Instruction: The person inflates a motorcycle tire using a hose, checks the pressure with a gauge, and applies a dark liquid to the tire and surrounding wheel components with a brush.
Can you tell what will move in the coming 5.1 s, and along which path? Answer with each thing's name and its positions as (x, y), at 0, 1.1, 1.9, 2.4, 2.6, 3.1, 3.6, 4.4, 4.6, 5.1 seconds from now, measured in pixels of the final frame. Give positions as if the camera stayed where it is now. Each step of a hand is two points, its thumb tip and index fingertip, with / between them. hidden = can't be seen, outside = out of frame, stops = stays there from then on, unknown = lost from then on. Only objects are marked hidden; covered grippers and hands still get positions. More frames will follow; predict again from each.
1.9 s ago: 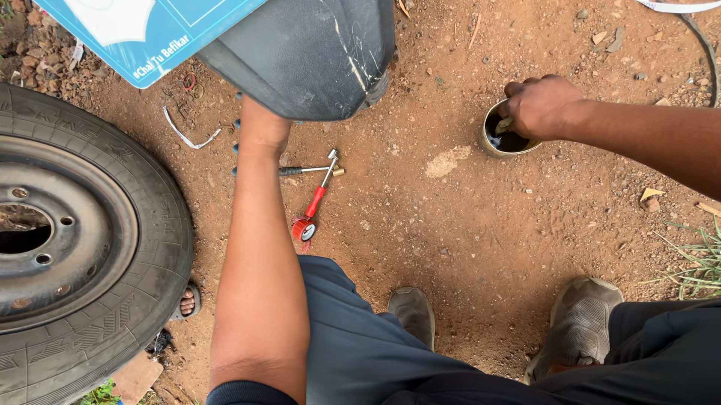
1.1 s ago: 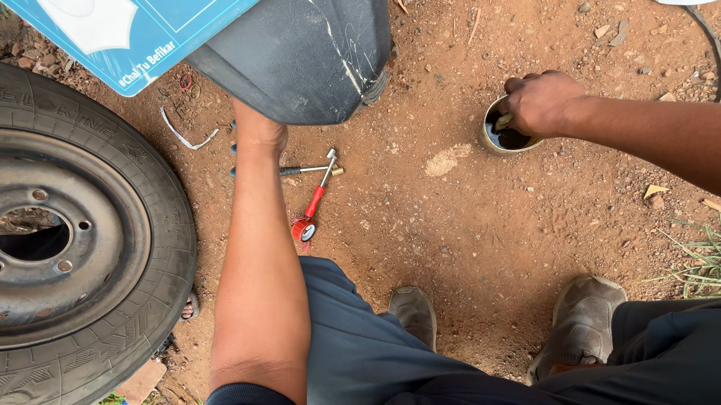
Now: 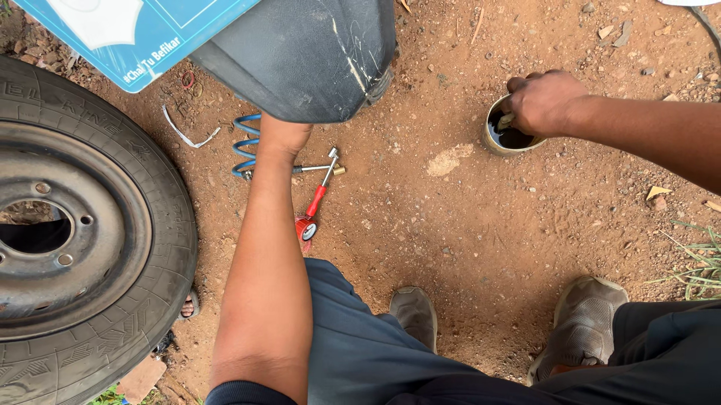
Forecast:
flat paintbrush: (505, 120) (511, 122) (523, 102) (540, 112) (528, 115) (377, 126) (390, 79) (343, 131) (364, 137) (382, 86)
black motorcycle wheel: (381, 85) hidden hidden hidden hidden (348, 107) (338, 116) (344, 111) (345, 110) (340, 116)
left hand: (324, 97)/(315, 79) (294, 73)/(285, 54) (303, 75)/(288, 53) (305, 80)/(291, 54) (284, 60)/(283, 40) (248, 42)/(253, 18) (269, 66)/(269, 43) (276, 71)/(262, 46) (299, 93)/(287, 62) (266, 55)/(259, 35)
right hand: (511, 128)/(509, 114) (515, 126)/(511, 117) (536, 93)/(531, 92) (550, 118)/(563, 111) (538, 112)/(542, 108) (394, 123)/(390, 120) (398, 82)/(407, 93) (352, 127)/(365, 129) (371, 145)/(377, 147) (383, 88)/(391, 100)

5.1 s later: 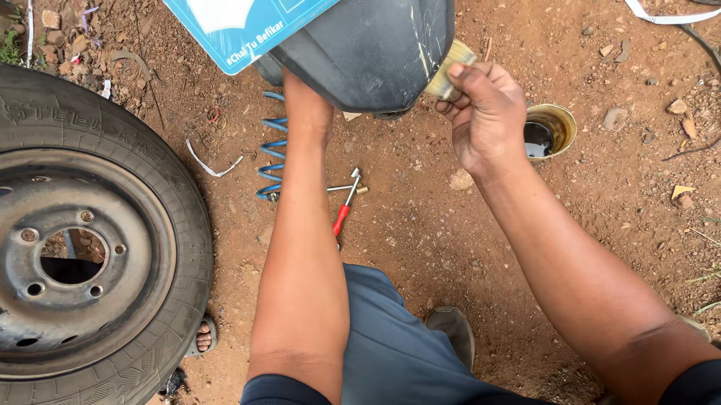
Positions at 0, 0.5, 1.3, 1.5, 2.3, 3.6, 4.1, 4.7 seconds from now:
flat paintbrush: (452, 70) (429, 96) (422, 117) (453, 83) (396, 91) (441, 94) (432, 100) (418, 85)
black motorcycle wheel: (390, 114) (415, 90) (404, 85) (405, 79) (377, 91) (400, 85) (395, 88) (392, 85)
left hand: (328, 54)/(317, 39) (327, 44)/(321, 30) (332, 39)/(314, 20) (352, 31)/(358, 30) (346, 50)/(350, 61) (356, 49)/(369, 54) (339, 45)/(364, 54) (347, 39)/(368, 44)
right hand: (452, 72)/(459, 83) (445, 96)/(447, 97) (434, 119)/(441, 121) (459, 85)/(475, 90) (409, 101)/(415, 106) (435, 93)/(448, 104) (431, 117)/(443, 116) (418, 96)/(434, 102)

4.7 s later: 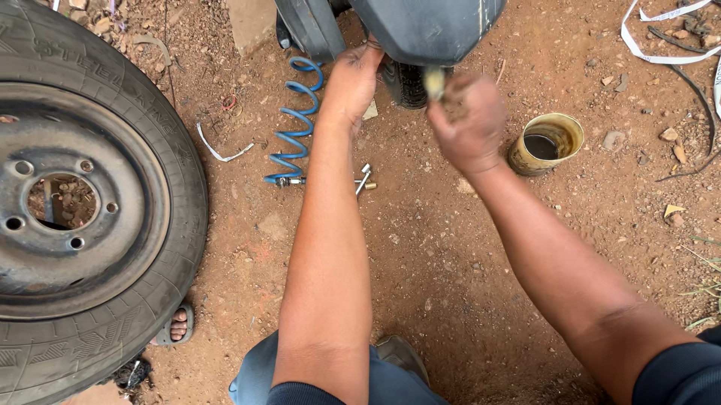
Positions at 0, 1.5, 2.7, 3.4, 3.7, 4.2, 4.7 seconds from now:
flat paintbrush: (435, 83) (579, 103) (497, 41) (488, 36) (435, 126) (479, 59) (434, 80)
left hand: (379, 35)/(391, 49) (379, 33)/(384, 52) (353, 25)/(375, 16) (357, 34)/(370, 24) (354, 35)/(368, 18) (354, 33)/(366, 20) (370, 29)/(381, 27)
right hand: (433, 94)/(447, 100) (590, 96)/(589, 98) (498, 43)/(511, 44) (503, 21)/(506, 34) (451, 119)/(445, 117) (485, 59)/(494, 63) (432, 90)/(447, 102)

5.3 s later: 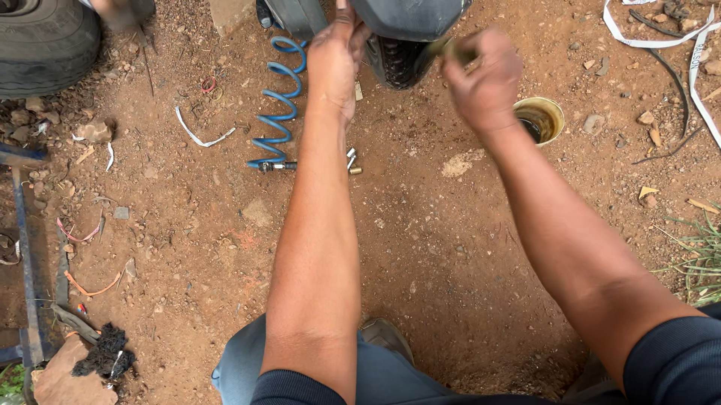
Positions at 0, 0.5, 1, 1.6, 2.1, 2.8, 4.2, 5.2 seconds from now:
flat paintbrush: (446, 49) (441, 96) (448, 56) (434, 59) (414, 75) (418, 108) (414, 108) (442, 55)
left hand: (342, 7)/(366, 14) (341, 4)/(360, 2) (353, 3)/(371, 22) (345, 4)/(370, 12) (347, 7)/(370, 11) (361, 10)/(378, 33) (338, 5)/(361, 2) (319, 1)/outside
right hand: (453, 49)/(459, 60) (451, 94)/(456, 99) (464, 58)/(473, 62) (426, 67)/(443, 75) (417, 81)/(429, 94) (425, 109)/(435, 113) (417, 116)/(428, 118) (450, 49)/(464, 55)

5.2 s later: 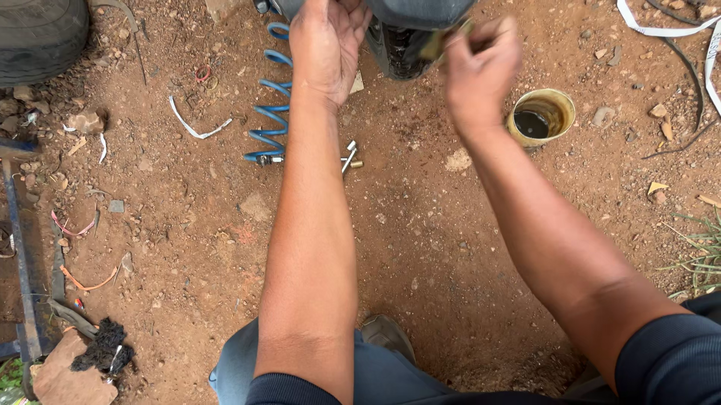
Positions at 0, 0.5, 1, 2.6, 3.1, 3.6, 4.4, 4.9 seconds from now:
flat paintbrush: (448, 40) (406, 103) (480, 25) hidden (585, 93) (416, 96) (426, 106) (485, 13)
right hand: (457, 34)/(472, 41) (408, 131)/(421, 129) (505, 18)/(497, 31) (534, 126)/(540, 126) (599, 85)/(596, 81) (429, 99)/(437, 101) (442, 102)/(441, 105) (496, 12)/(494, 21)

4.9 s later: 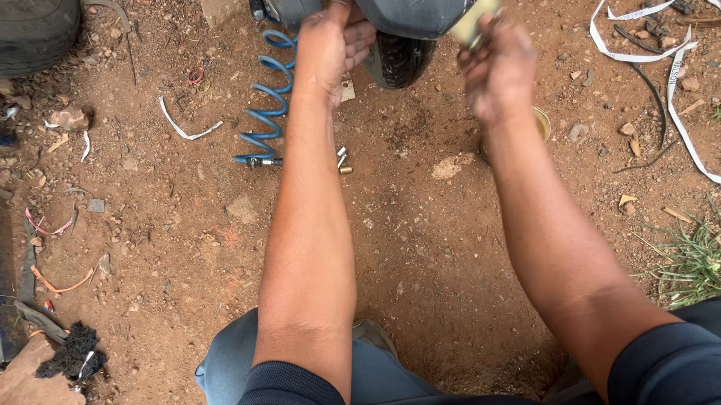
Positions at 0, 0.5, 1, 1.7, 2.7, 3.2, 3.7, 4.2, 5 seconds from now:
flat paintbrush: (473, 21) (461, 30) (406, 108) (410, 101) (463, 41) (406, 119) (404, 88) (464, 35) (482, 30)
left hand: outside/(364, 9) outside outside (350, 6)/(354, 38) outside/(358, 6) outside/(352, 1) outside/(320, 1) (365, 20)/(370, 46) (341, 3)/(363, 8)
right hand: (483, 21)/(481, 29) (468, 12)/(473, 22) (409, 118)/(415, 120) (417, 112)/(425, 110) (475, 27)/(476, 35) (416, 116)/(416, 121) (409, 103)/(424, 104) (469, 39)/(484, 43) (488, 16)/(488, 28)

